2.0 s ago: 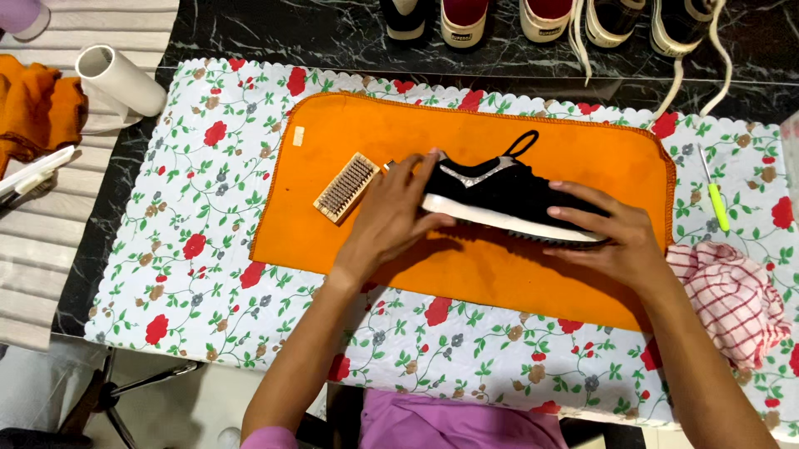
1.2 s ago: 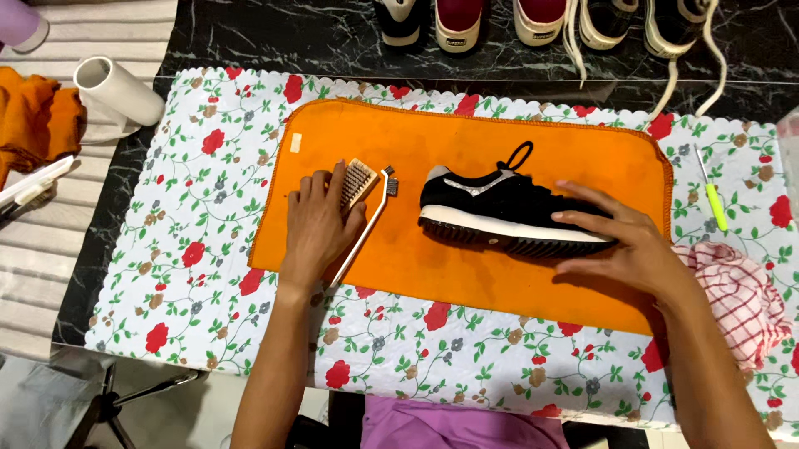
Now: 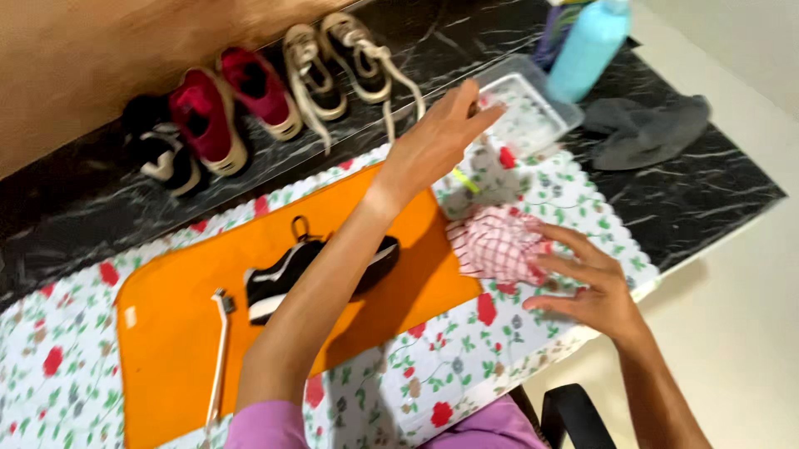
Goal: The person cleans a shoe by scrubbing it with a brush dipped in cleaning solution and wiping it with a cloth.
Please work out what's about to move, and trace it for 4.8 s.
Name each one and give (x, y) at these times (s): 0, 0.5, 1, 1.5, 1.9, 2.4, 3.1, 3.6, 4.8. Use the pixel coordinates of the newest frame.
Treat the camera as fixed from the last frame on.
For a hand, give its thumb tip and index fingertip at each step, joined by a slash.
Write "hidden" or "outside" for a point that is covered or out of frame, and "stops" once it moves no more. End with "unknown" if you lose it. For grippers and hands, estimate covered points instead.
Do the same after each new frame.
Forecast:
wooden scrub brush: (469, 110) (511, 99) (509, 91) (389, 125) (247, 258) (258, 281) (231, 267) (230, 273) (250, 274)
left hand: (446, 117)/(496, 106) (516, 122)/(519, 136) (527, 110)/(542, 108) (370, 120)/(399, 86) (274, 278)/(263, 246) (269, 294)/(279, 269) (236, 293)/(248, 258) (241, 294)/(248, 261) (272, 294)/(276, 269)
right hand: (525, 310)/(529, 259) (541, 315)/(543, 267) (532, 317)/(533, 269) (426, 293)/(408, 258) (374, 289)/(343, 247) (383, 284)/(355, 243) (385, 286)/(357, 244) (384, 286)/(356, 247) (367, 281)/(346, 269)

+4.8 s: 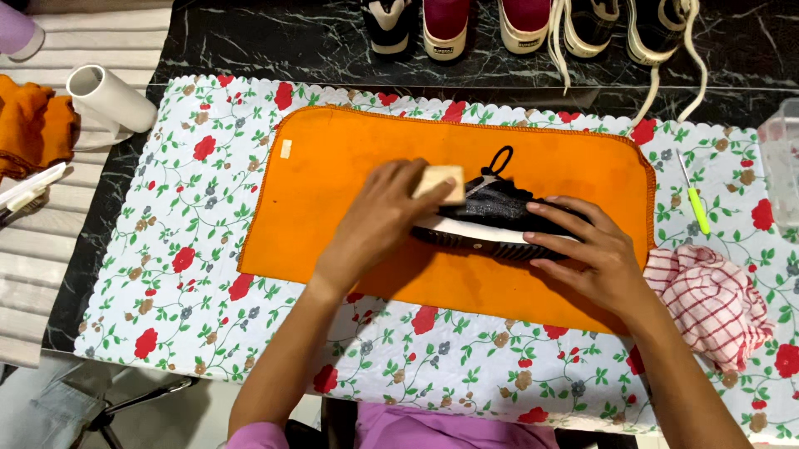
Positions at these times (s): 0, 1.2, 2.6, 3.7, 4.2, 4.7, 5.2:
wooden scrub brush: (436, 185) (398, 183) (427, 180) (408, 186) (421, 190) (425, 186) (440, 176)
left hand: (432, 214)/(449, 191) (389, 205)/(406, 202) (413, 203)/(438, 179) (381, 206)/(416, 188) (387, 210)/(428, 192) (387, 210)/(437, 186) (412, 198)/(450, 177)

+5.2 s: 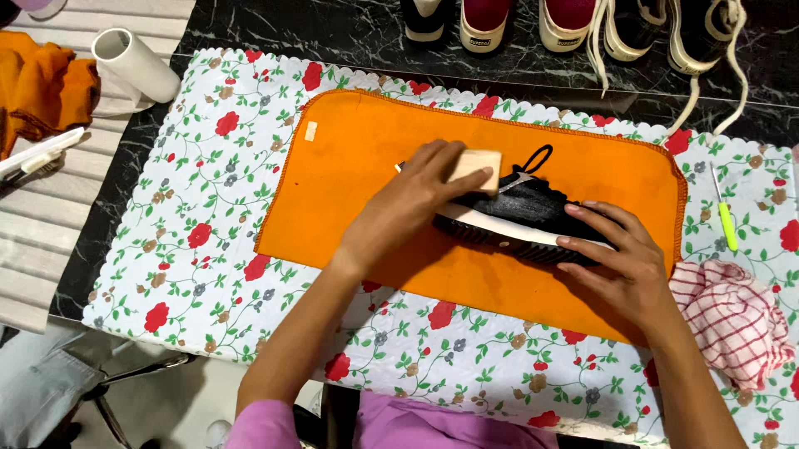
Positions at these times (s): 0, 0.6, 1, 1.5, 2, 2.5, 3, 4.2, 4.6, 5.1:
black sneaker with white sole: (526, 220) (524, 219) (524, 221) (524, 220) (525, 217) (525, 217) (525, 217) (535, 219) (511, 195) (535, 225)
wooden scrub brush: (472, 171) (455, 169) (439, 169) (440, 169) (479, 167) (476, 147) (465, 150) (505, 191) (600, 219) (581, 209)
left hand: (441, 191)/(483, 172) (446, 196)/(467, 174) (414, 195)/(448, 178) (416, 193)/(448, 173) (437, 194)/(487, 173) (449, 165)/(487, 146) (453, 165)/(479, 157) (478, 207)/(520, 204) (555, 224)/(612, 225) (536, 222)/(595, 218)
right hand: (561, 264)/(559, 237) (560, 262)/(558, 236) (560, 263)/(559, 236) (560, 262)/(558, 236) (557, 262)/(555, 237) (555, 263)/(552, 240) (555, 260)/(551, 244) (566, 264)/(567, 238) (573, 266)/(578, 245) (571, 264)/(575, 246)

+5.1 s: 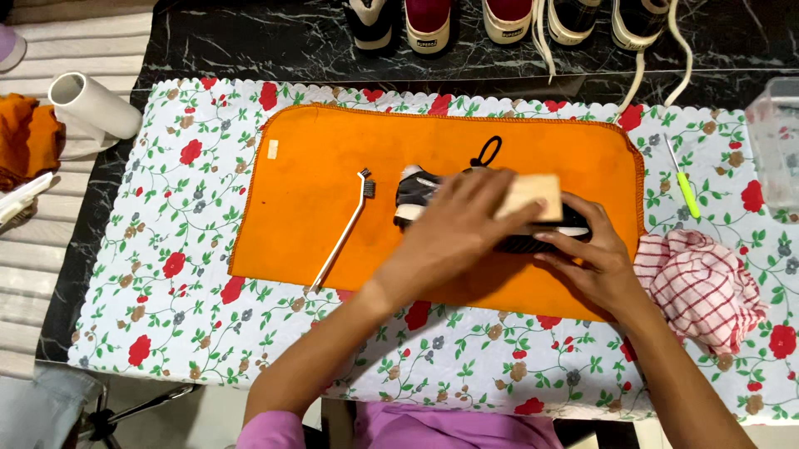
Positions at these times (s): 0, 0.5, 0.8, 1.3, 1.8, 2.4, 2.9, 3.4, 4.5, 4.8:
black sneaker with white sole: (499, 218) (515, 216) (511, 214) (497, 217) (493, 215) (500, 224) (495, 210) (492, 209) (480, 214) (487, 211)
wooden scrub brush: (531, 198) (487, 194) (478, 206) (531, 204) (539, 198) (508, 192) (451, 173) (428, 175) (289, 218) (288, 219)
left hand: (491, 216)/(544, 206) (458, 219)/(500, 204) (453, 228)/(489, 216) (499, 219)/(545, 212) (504, 210)/(558, 206) (474, 206)/(522, 199) (430, 199)/(462, 185) (418, 199)/(443, 183) (297, 235)/(261, 210) (371, 238)/(346, 209)
right hand: (538, 252)/(537, 235) (535, 253)/(530, 230) (536, 252)/(532, 230) (538, 254)/(534, 236) (537, 254)/(534, 237) (537, 254)/(531, 238) (538, 253)/(531, 234) (536, 253)/(532, 234) (538, 258)/(533, 228) (578, 265)/(591, 226)

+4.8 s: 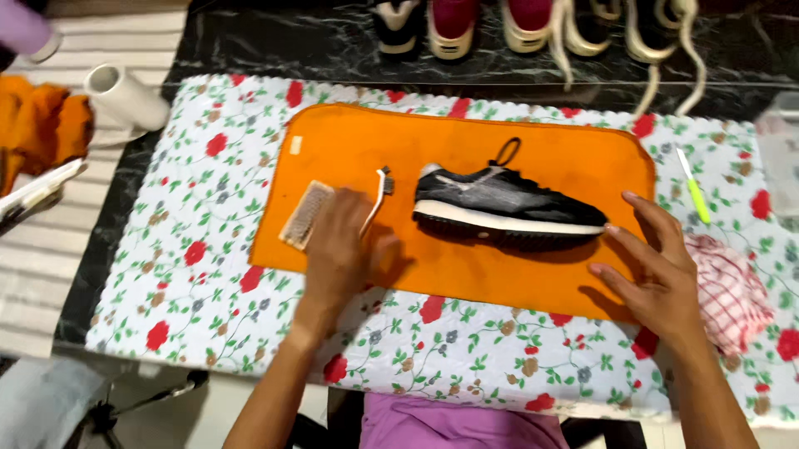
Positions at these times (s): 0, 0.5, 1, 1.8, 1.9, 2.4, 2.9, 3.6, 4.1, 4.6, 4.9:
red and white checkered cloth: (727, 291) (727, 291) (713, 287) (453, 163) (454, 176) (537, 182) (467, 178) (438, 180) (432, 182) (459, 184) (414, 157)
left hand: (392, 232)/(370, 203) (654, 330)/(692, 286) (670, 302)/(720, 298) (440, 209)/(458, 167) (443, 216)/(460, 176) (542, 231)/(561, 187) (449, 203)/(481, 178) (422, 196)/(439, 174) (419, 198)/(430, 190) (462, 214)/(476, 191) (427, 200)/(437, 145)
right hand: (593, 265)/(607, 227) (761, 352)/(795, 324) (772, 374)/outside (535, 240)/(532, 216) (535, 241)/(533, 217) (539, 251)/(544, 230) (537, 248)/(535, 224) stops

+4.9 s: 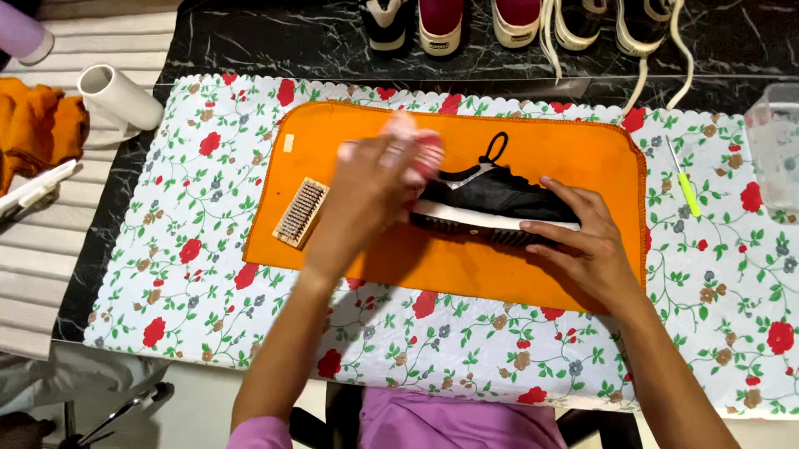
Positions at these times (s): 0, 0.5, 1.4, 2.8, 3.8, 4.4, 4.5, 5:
black sneaker with white sole: (496, 206) (495, 206) (515, 214) (514, 210) (521, 210) (508, 209) (501, 207) (540, 212)
red and white checkered cloth: (402, 157) (395, 172) (456, 184) (445, 187) (451, 189) (442, 189) (411, 189) (462, 192)
left hand: (416, 201)/(425, 146) (398, 190)/(417, 158) (451, 221)/(473, 202) (462, 220)/(475, 209) (468, 230)/(486, 213) (439, 213)/(461, 198) (411, 194)/(430, 179) (481, 226)/(501, 213)
right hand: (527, 245)/(523, 224) (526, 248)/(523, 227) (530, 250)/(539, 226) stops

